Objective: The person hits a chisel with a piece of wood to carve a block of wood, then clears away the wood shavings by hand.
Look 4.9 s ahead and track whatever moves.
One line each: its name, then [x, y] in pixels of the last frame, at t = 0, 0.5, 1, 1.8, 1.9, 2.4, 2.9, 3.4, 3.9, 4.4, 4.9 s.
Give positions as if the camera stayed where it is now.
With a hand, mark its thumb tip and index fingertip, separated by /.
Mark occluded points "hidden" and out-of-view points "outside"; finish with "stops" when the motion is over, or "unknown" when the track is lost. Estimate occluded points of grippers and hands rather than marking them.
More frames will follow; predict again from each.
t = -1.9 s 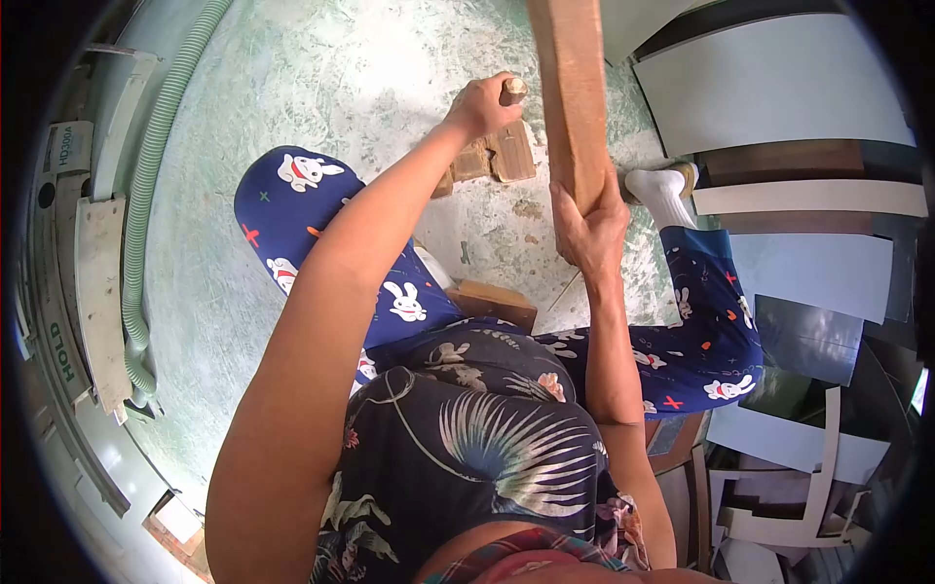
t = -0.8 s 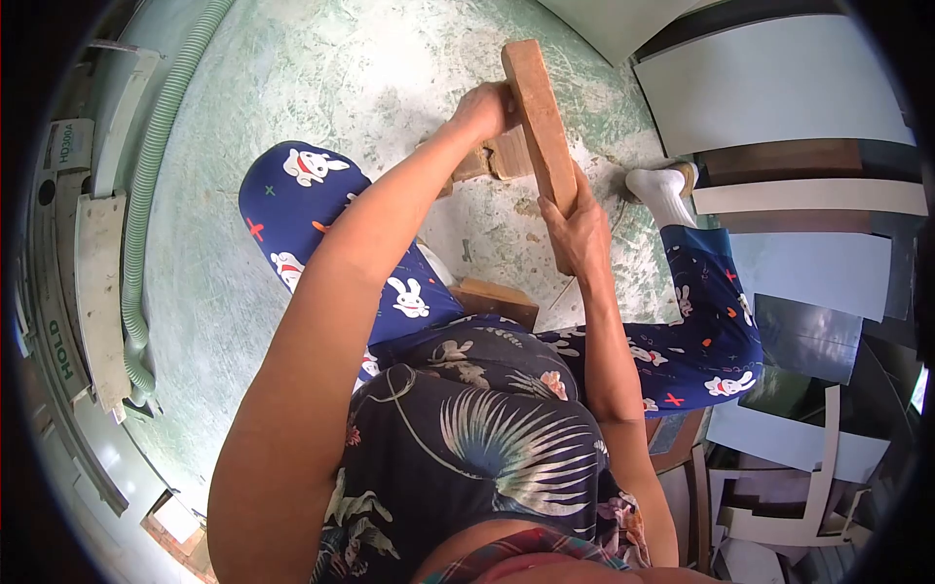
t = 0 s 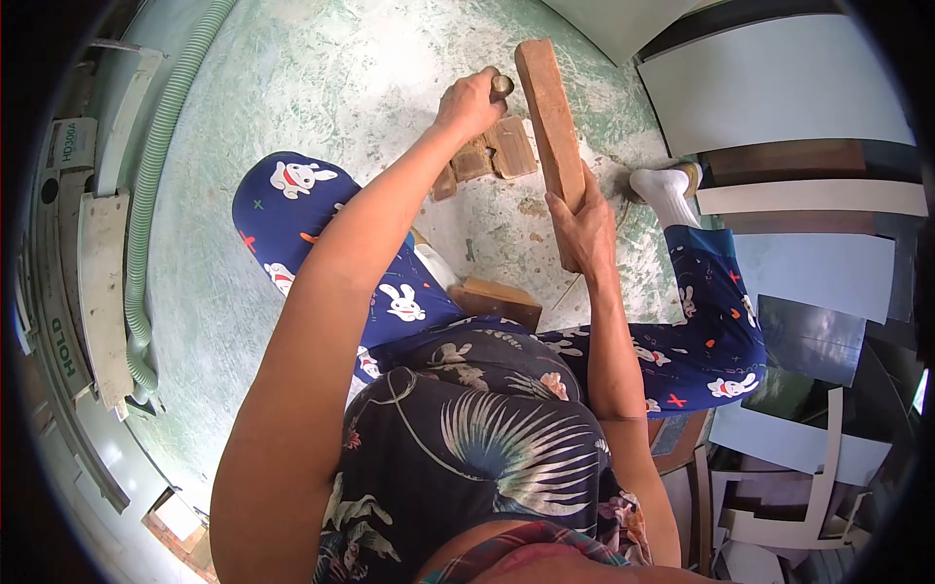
long wooden beam mallet: [557, 149] [555, 149] [547, 194] stops
wooden-handled chisel: [497, 95] [500, 96] [498, 96] [474, 83] [485, 84] [474, 80] [481, 87] [488, 89] [490, 88] [506, 100] [503, 96]
right hand: [557, 198]/[579, 157] [552, 196]/[575, 160] [546, 221]/[561, 195] stops

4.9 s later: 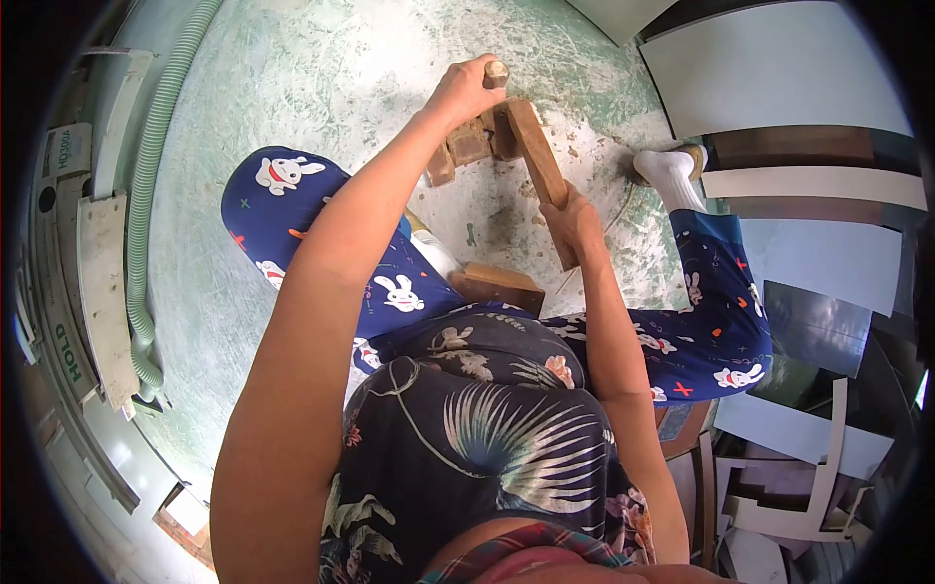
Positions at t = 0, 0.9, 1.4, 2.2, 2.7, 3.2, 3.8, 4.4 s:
long wooden beam mallet: [545, 180] [548, 178] [539, 118] [551, 96] [554, 109] [541, 125] [547, 119] [550, 129]
right hand: [545, 208]/[562, 181] [550, 205]/[565, 180] [537, 166]/[562, 128] [540, 169]/[568, 130] [548, 170]/[573, 133] [544, 181]/[567, 138] [546, 174]/[570, 136] [550, 177]/[575, 142]

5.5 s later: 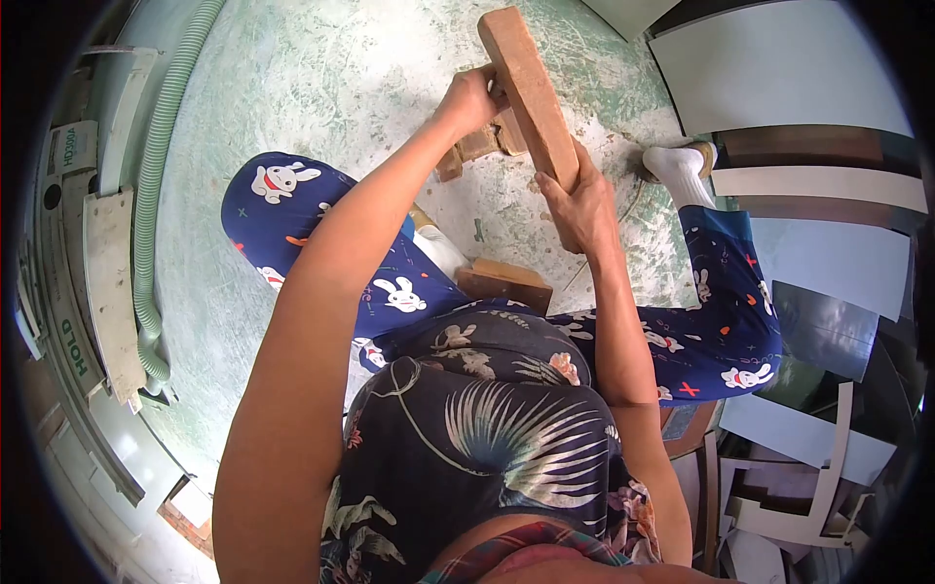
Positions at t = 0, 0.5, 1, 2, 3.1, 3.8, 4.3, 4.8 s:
long wooden beam mallet: [539, 123] [562, 120] [564, 127] [556, 160] [517, 143] [499, 129] [493, 107] [390, 26]
wooden-handled chisel: [492, 88] [490, 73] [482, 68] [419, 54] [390, 75] [395, 73] [385, 81] [380, 88]
left hand: [508, 96]/[501, 81] [499, 82]/[494, 62] [495, 76]/[487, 55] [441, 56]/[430, 43] [403, 72]/[382, 65] [411, 78]/[398, 61] [396, 88]/[389, 70] [395, 88]/[387, 76]
right hand: [543, 178]/[565, 136] [563, 172]/[587, 132] [565, 174]/[587, 137] [554, 182]/[568, 167] [516, 165]/[532, 146] [499, 156]/[517, 134] [492, 144]/[513, 115] [402, 99]/[417, 17]

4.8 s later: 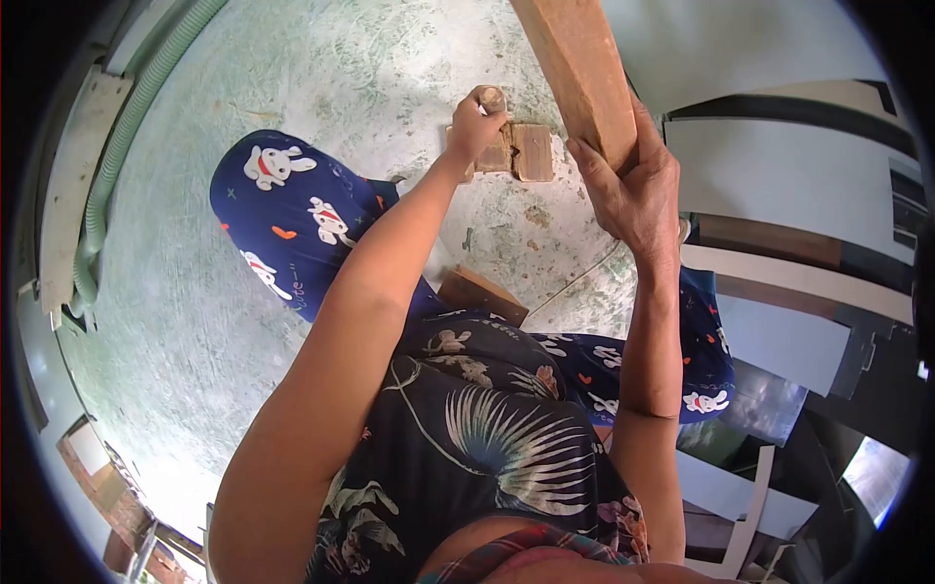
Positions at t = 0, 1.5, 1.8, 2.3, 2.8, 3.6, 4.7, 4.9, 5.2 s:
long wooden beam mallet: [587, 80] [573, 197] [578, 184] [449, 67] [478, 87] [490, 76] [592, 191] [587, 195] [587, 196]
wooden-handled chisel: [491, 107] [465, 92] [478, 92] [473, 97] [476, 104] [483, 94] [474, 95] stops
left hand: [505, 113]/[501, 99] [482, 92]/[474, 84] [495, 95]/[484, 88] [490, 92]/[479, 86] [487, 91]/[477, 88] [501, 94]/[491, 84] [486, 87]/[478, 92] [478, 88]/[469, 92] [479, 90]/[469, 94]
right hand: [573, 147]/[607, 83] [570, 209]/[584, 209] [573, 202]/[592, 195] [508, 118]/[505, 67] [525, 124]/[525, 84] [534, 129]/[539, 86] [587, 202]/[607, 200] [582, 209]/[600, 206] [581, 211]/[599, 207]

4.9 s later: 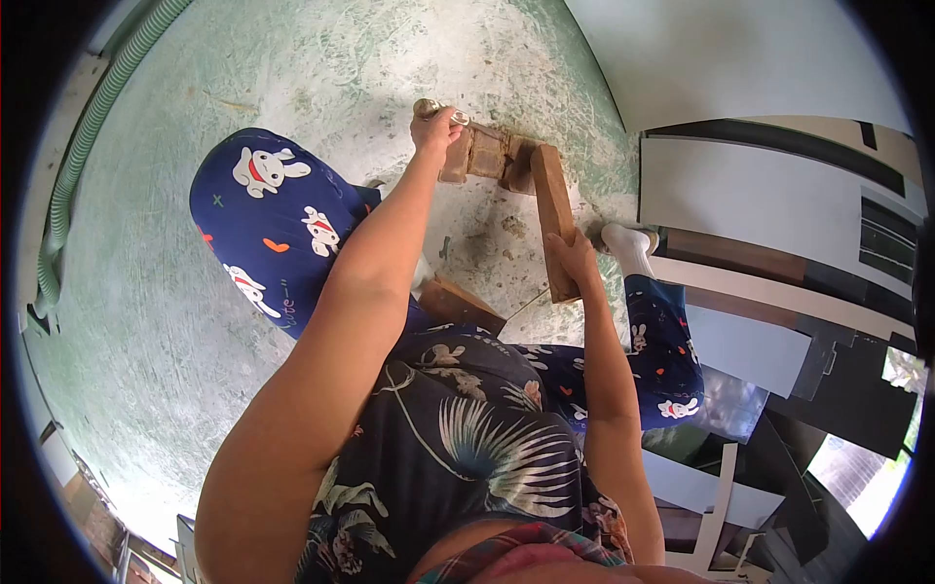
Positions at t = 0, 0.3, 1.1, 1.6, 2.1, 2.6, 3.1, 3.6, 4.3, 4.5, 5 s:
long wooden beam mallet: [555, 220] [555, 222] [512, 75] [437, 91] [580, 165] [562, 228] [560, 229] [561, 230] [564, 90] [499, 101] [496, 128]
wooden-handled chisel: [444, 115] [448, 119] [448, 113] [456, 120] [456, 119] [458, 120] [473, 107] [498, 112] [492, 115] [488, 119] [475, 136]
left hand: [454, 107]/[444, 110] [455, 109]/[444, 111] [464, 111]/[453, 107] [471, 113]/[465, 118] [473, 115]/[464, 116] [461, 112]/[453, 115] [482, 100]/[470, 102] [516, 111]/[498, 106] [505, 115]/[485, 107] [501, 115]/[483, 104] [492, 117]/[483, 109]
right hand: [551, 236]/[566, 231] [550, 237]/[566, 232] [545, 144]/[565, 97] [487, 131]/[497, 98] [576, 189]/[588, 188] [557, 238]/[566, 239] [553, 242]/[563, 238] [553, 244]/[565, 240] [576, 176]/[605, 128] [544, 173]/[555, 121] [534, 177]/[543, 136]

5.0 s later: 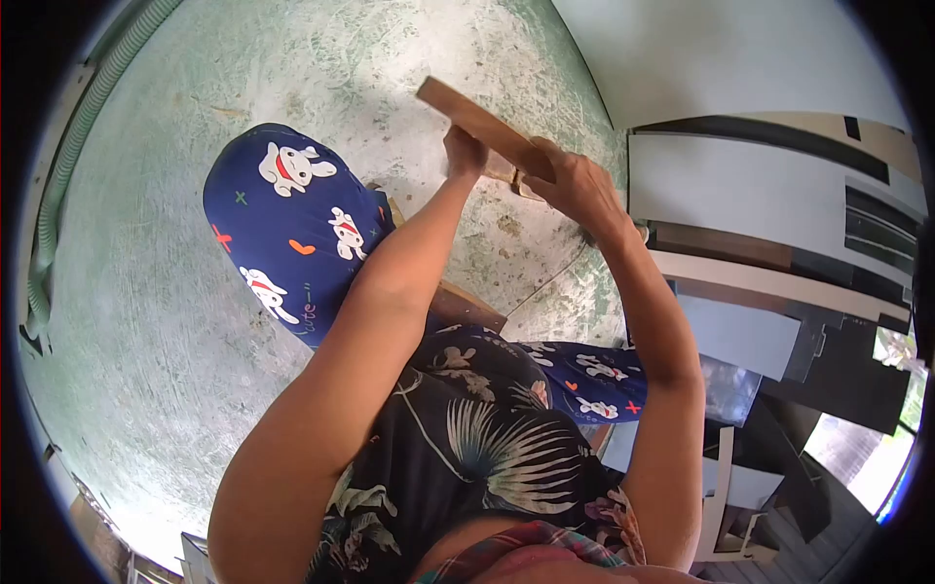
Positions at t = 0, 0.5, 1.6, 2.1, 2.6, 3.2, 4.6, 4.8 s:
long wooden beam mallet: [495, 133] [560, 107] [596, 182] [560, 222] [557, 231] [559, 230] [640, 252] [588, 245]
wooden-handled chisel: [467, 140] [493, 125] [497, 122] [564, 154] [580, 173] [565, 164] [565, 172] [558, 166]
left hand: [484, 121]/[475, 113] [511, 128]/[490, 120] [516, 123]/[495, 117] [585, 170]/[581, 145] [598, 200]/[609, 176] [587, 184]/[595, 161] [584, 197]/[596, 171] [581, 192]/[591, 169]
right hand: [534, 179]/[541, 140] [580, 179]/[602, 134] [590, 199]/[600, 197] [552, 236]/[566, 235] [548, 237]/[563, 234] [553, 238]/[564, 234] [605, 287]/[616, 275] [571, 275]/[583, 266]

